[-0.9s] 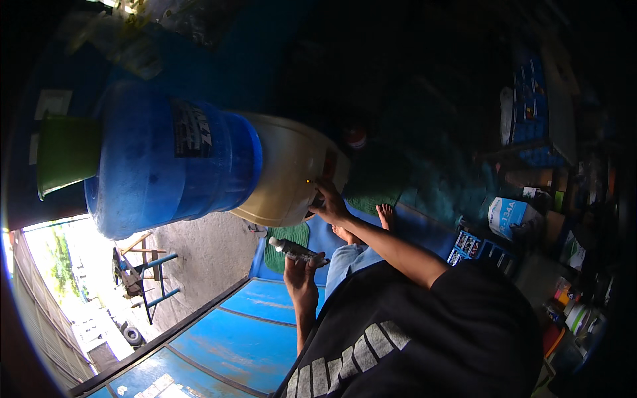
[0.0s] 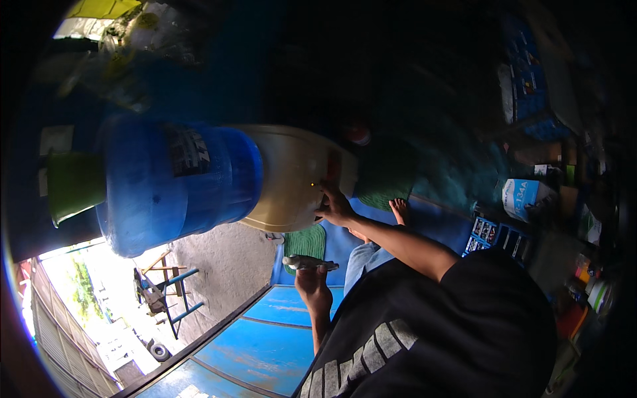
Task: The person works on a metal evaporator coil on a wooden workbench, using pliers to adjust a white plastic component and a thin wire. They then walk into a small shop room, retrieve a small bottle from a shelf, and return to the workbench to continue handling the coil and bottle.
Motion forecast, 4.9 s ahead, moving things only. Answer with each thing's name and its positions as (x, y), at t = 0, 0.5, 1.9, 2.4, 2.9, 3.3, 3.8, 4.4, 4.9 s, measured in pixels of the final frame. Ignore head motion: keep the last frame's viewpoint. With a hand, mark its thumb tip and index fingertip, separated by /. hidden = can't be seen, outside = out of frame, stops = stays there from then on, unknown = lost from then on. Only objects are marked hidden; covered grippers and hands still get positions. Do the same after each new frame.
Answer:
small clear plastic bottle: (309, 263) (210, 272) (92, 219) (86, 226) (87, 226) (83, 232) (79, 233) (78, 237) (73, 247)
left hand: (324, 265)/(317, 261) (216, 266)/(213, 261) (88, 205)/(89, 194) (84, 206)/(83, 198) (86, 209)/(86, 200) (87, 209)/(85, 199) (84, 211)/(85, 201) (83, 212)/(81, 204) (81, 220)/(76, 215)
right hand: (317, 212)/(317, 181) (319, 211)/(319, 181) (318, 210)/(318, 180) (319, 210)/(318, 180) (318, 211)/(320, 179) (320, 211)/(320, 180) (318, 211)/(319, 181) (316, 211)/(319, 181) (329, 180)/(336, 158)

